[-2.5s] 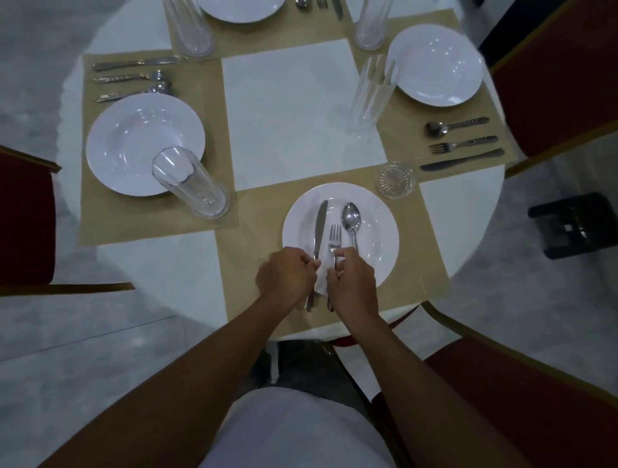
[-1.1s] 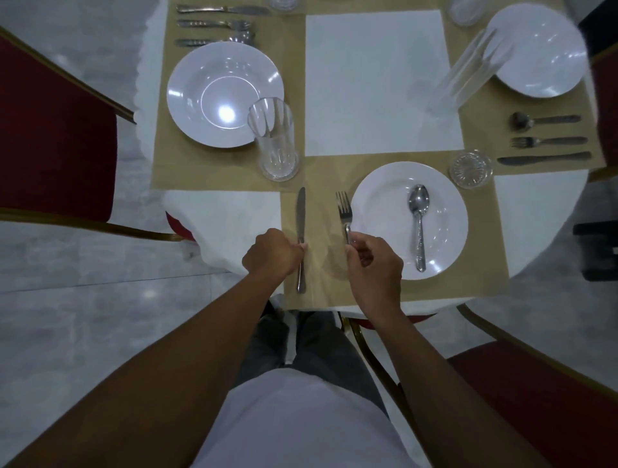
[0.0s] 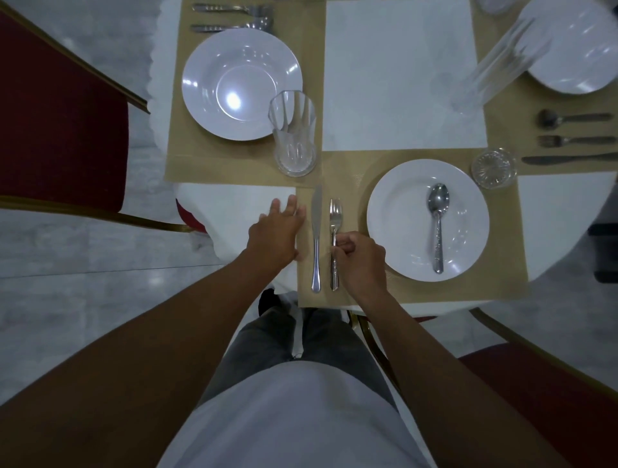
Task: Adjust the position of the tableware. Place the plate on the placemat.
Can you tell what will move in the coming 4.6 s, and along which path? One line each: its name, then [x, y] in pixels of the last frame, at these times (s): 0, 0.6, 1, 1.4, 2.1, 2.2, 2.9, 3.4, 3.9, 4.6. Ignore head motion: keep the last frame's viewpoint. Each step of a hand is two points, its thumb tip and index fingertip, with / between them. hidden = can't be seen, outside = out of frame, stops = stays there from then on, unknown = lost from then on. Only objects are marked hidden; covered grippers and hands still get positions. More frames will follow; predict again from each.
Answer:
silver spoon: [438, 227] [439, 227] [426, 222] [350, 234] [353, 241] stops
tall clear drinking glass: [497, 67] [497, 67] [497, 67] [497, 67] [497, 67] [497, 67] [497, 67] [497, 67] [500, 68] [543, 149]
left hand: [300, 256]/[301, 205] [301, 256]/[302, 205] [300, 256]/[302, 205] [301, 256]/[301, 205] [301, 257]/[301, 205] [301, 257]/[301, 205] [383, 170]/[395, 150] [390, 159]/[404, 127] [388, 157]/[401, 128] [392, 160]/[402, 127]
right hand: [336, 247]/[334, 239] [428, 227]/[432, 217] [424, 229]/[425, 228] [350, 244]/[352, 241] [352, 254]/[355, 253] [354, 253]/[356, 253] [427, 208]/[421, 202] [486, 127]/[496, 112] [473, 77]/[505, 73] [514, 146]/[546, 147]

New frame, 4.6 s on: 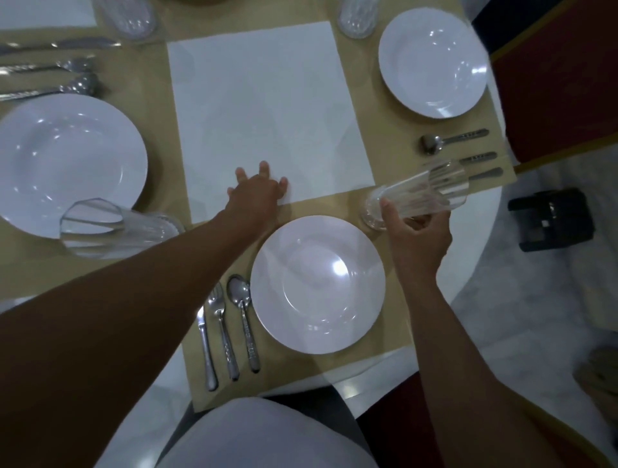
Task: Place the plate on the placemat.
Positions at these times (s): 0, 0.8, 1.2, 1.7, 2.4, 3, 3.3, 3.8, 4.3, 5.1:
white round plate: [318, 284] [318, 284] [318, 284] [318, 284] [329, 288] stops
left hand: [277, 216]/[283, 176] [277, 218]/[283, 175] [278, 221]/[283, 176] [273, 202]/[266, 180] [273, 255]/[278, 242] [237, 272]/[242, 252] [197, 328]/[203, 298] [208, 359]/[195, 305] [211, 358]/[195, 304] [210, 363]/[191, 302]
right hand: [385, 199]/[420, 190] [377, 204]/[416, 192] [375, 205]/[416, 193] [387, 251]/[419, 238] [388, 282]/[389, 271] [363, 294]/[370, 279] [238, 340]/[233, 326] [220, 341]/[222, 323] [228, 338]/[233, 325] [247, 345]/[252, 333]

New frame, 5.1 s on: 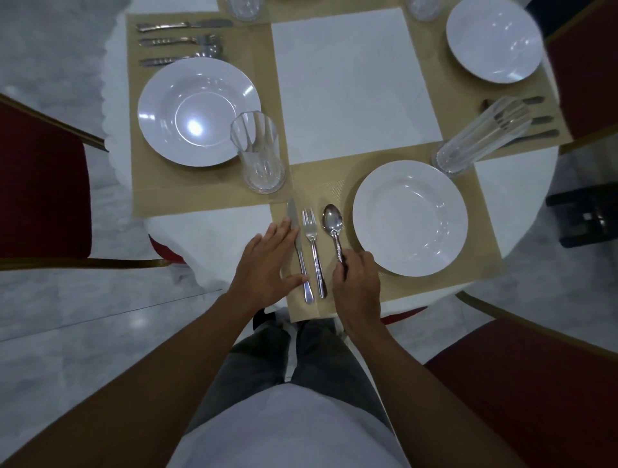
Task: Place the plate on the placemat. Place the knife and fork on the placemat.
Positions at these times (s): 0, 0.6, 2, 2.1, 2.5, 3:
right hand: [339, 262]/[342, 255] [325, 268]/[330, 259] [347, 275]/[341, 261] [340, 275]/[335, 262] [315, 271]/[322, 258] [319, 267]/[321, 261]

